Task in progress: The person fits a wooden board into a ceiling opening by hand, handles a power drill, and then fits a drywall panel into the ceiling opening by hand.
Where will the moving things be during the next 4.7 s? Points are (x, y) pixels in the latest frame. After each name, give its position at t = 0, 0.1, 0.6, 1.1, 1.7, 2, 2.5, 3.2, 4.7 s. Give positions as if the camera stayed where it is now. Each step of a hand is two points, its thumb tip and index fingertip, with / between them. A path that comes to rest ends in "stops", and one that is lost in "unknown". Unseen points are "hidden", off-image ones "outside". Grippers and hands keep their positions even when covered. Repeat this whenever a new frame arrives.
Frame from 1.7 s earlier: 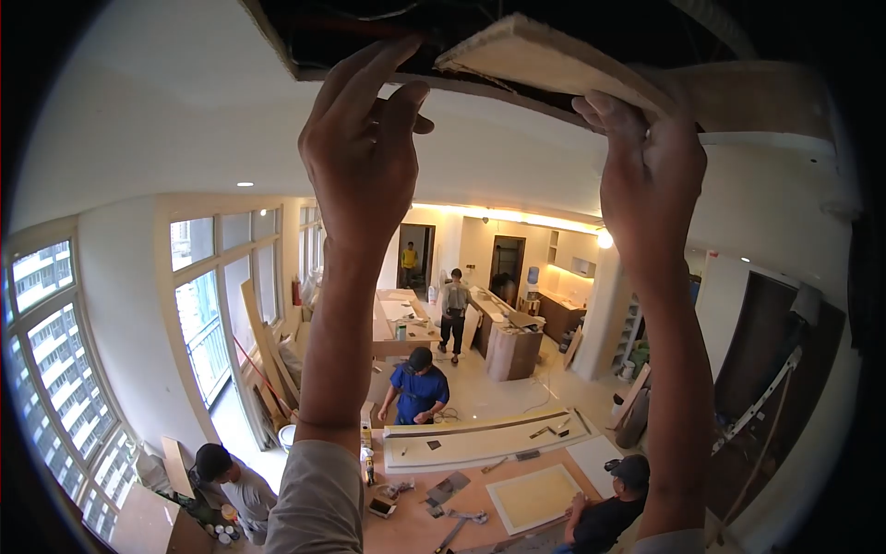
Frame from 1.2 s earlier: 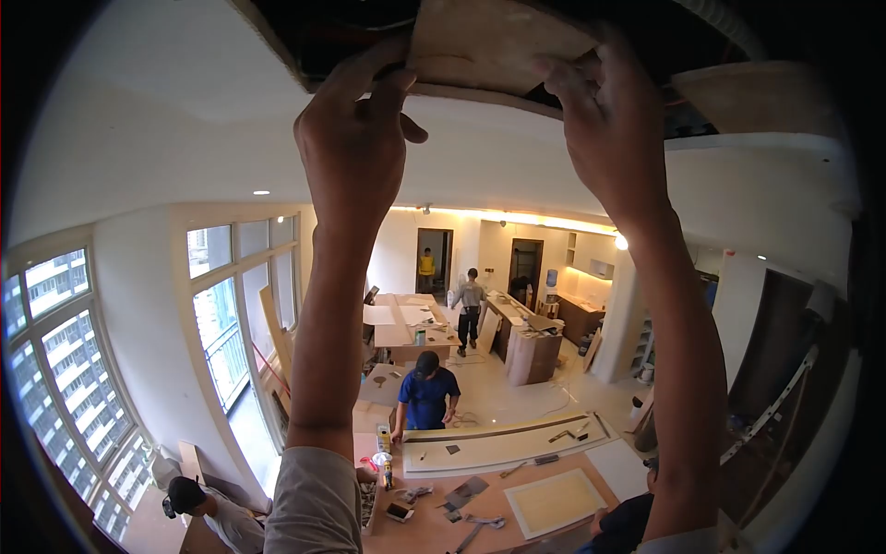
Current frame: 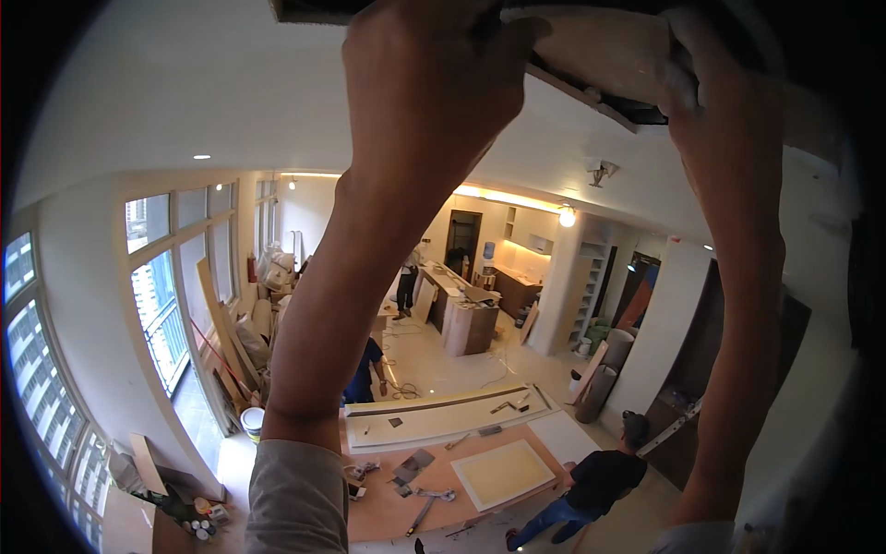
small wooden board: (595, 48) (600, 57) (613, 74) (620, 82) (582, 62) (539, 39) (507, 25) (504, 30) (502, 33)
left hand: (555, 18)/outside (564, 20)/outside (562, 39)/(582, 27) (557, 38)/(582, 32) (526, 38)/(528, 29) (458, 19)/(448, 1) (420, 4)/outside (412, 25)/(415, 9) (417, 49)/outside
right hand: (676, 75)/(683, 45) (668, 73)/(675, 49) (681, 83)/(662, 50) (684, 78)/(669, 63) (638, 73)/(620, 27) (628, 79)/(613, 45) (604, 69)/(575, 27) (593, 68)/(584, 45) (558, 96)/(568, 64)

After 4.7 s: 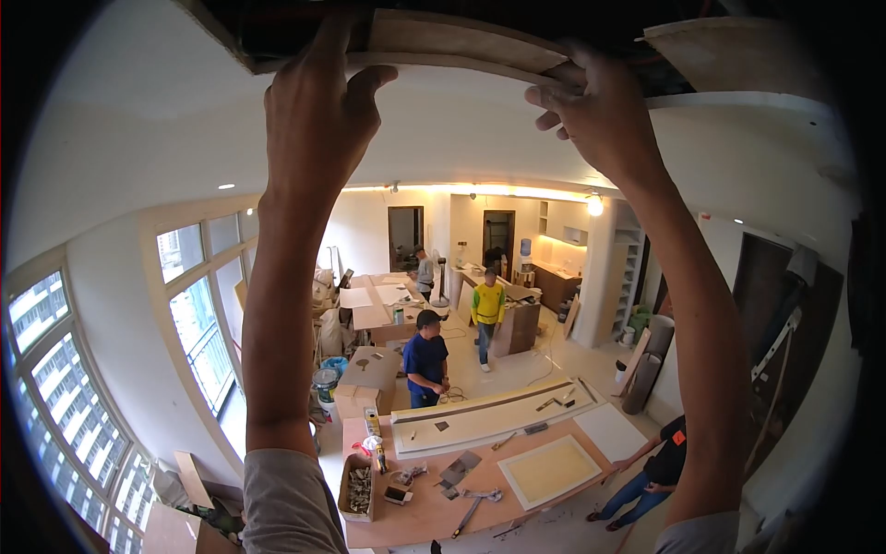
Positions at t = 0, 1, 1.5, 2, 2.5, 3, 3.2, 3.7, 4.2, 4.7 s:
left hand: (386, 73)/(363, 28) (634, 498)/(641, 483) outside outside outside outside outside unknown
right hand: (532, 89)/(540, 55) (691, 516)/(715, 508) unknown

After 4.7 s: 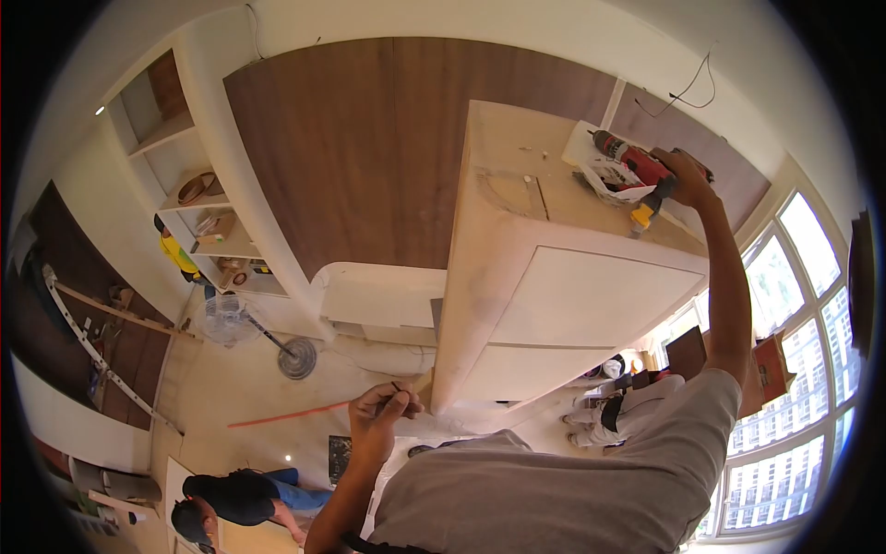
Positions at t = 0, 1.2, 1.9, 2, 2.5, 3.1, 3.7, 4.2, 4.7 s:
red cordless drill: (648, 166) (720, 352) (335, 389) (316, 395) (267, 483) outside hidden hidden hidden
black screw: hidden (373, 403) (190, 444) (184, 458) outside hidden hidden hidden hidden
left hand: (403, 396)/(406, 389) (372, 402)/(372, 384) (212, 427)/(217, 414) (207, 441)/(211, 429) outside/(190, 546) unknown
right hand: (655, 181)/(648, 160) (715, 346)/(703, 331) (334, 433)/(333, 423) (317, 437)/(319, 430) (289, 523)/(277, 519) unknown

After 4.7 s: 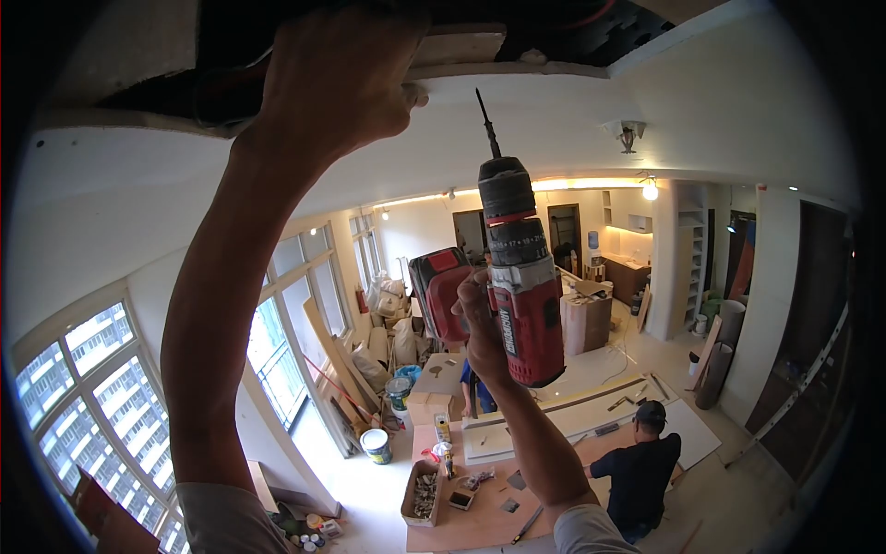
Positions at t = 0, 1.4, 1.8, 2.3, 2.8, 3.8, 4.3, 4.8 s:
small wooden board: (443, 46) (434, 61) hidden hidden hidden hidden hidden hidden
red cordless drill: (521, 284) (507, 259) (508, 247) (490, 245) (522, 251) (679, 516) outside outside
black screw: (480, 102) (475, 90) (477, 82) (473, 83) (475, 84) hidden hidden hidden
left hand: (417, 83)/(396, 42) (403, 86)/(393, 39) (401, 83)/(397, 38) (387, 77)/(391, 40) (410, 71)/(404, 35) (608, 376)/(603, 362) outside outside
right hand: (461, 295)/(468, 275) (447, 262)/(467, 247) (458, 256)/(476, 236) (493, 244)/(492, 241) (504, 257)/(536, 232) (629, 504)/(639, 493) outside unknown

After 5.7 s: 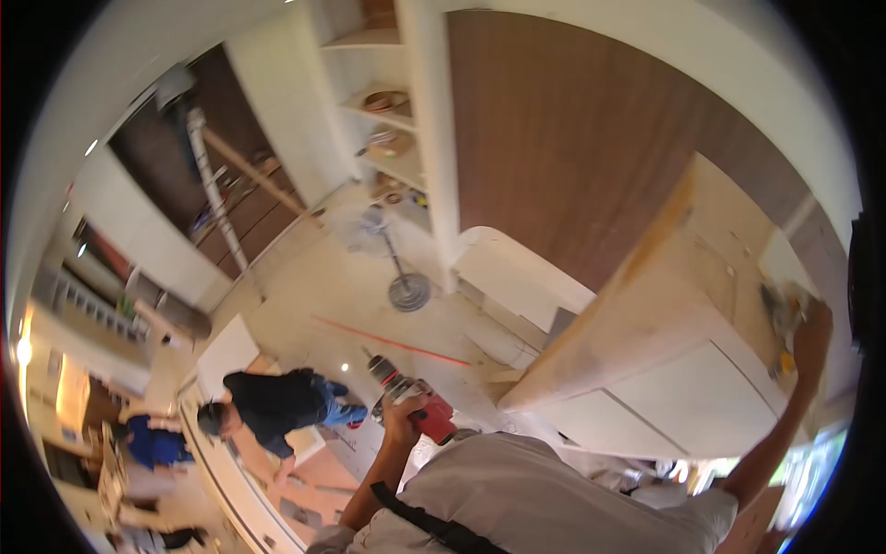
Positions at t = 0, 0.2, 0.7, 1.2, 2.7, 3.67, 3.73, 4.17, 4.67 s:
red cordless drill: (411, 402) (408, 403) (411, 408) (408, 424) (392, 535) outside outside outside outside
black screw: hidden hidden hidden hidden (336, 506) outside outside outside hidden
left hand: (421, 401)/(417, 385) (423, 405)/(415, 388) (426, 410)/(416, 393) (433, 438)/(422, 414) (416, 535)/(388, 522) outside outside outside outside
right hand: (811, 320)/(811, 304) (808, 312)/(807, 293) (805, 304)/(805, 293) (593, 348)/(590, 340) (337, 502)/(330, 506) outside outside outside outside

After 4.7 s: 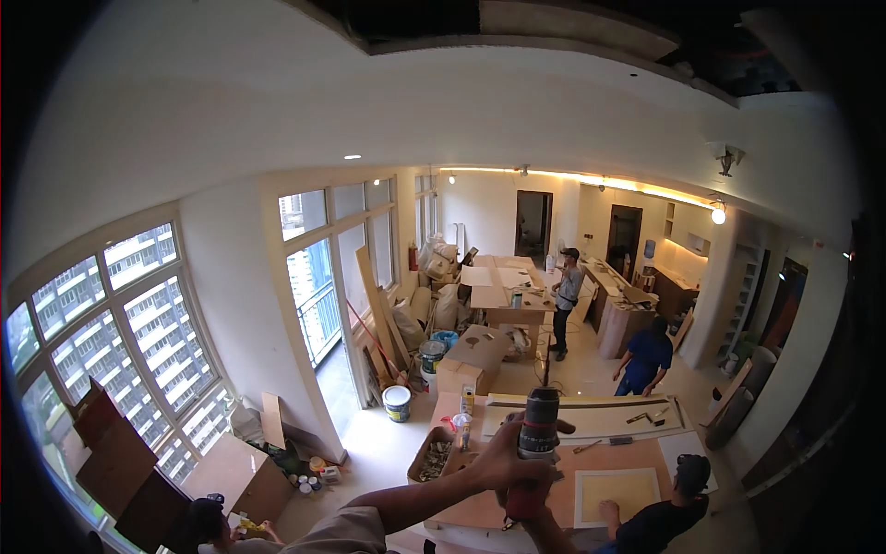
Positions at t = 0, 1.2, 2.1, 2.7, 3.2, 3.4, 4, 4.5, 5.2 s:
small wooden board: (574, 26) (574, 26) (578, 29) (578, 30) (578, 29) (579, 32) (610, 47) hidden hidden
red cordless drill: (533, 457) (587, 423) (559, 340) (538, 273) (538, 262) (528, 259) (531, 246) (533, 222) (540, 223)
black screw: (548, 356) (624, 265) (551, 153) (521, 78) (525, 71) (523, 71) (523, 65) stops
left hand: (548, 473)/(561, 431) (386, 34)/(405, 25) (483, 12)/outside outside/(479, 10) outside/(480, 11) outside/(480, 15) outside/(493, 5) outside/(492, 3) (514, 13)/(489, 2)
right hand: (538, 466)/(521, 448) (536, 414)/(555, 398) (501, 354)/(516, 333) (490, 276)/(507, 262) (483, 266)/(502, 254) (476, 263)/(495, 252) (475, 257)/(497, 246) (492, 231)/(513, 220) (523, 242)/(553, 215)

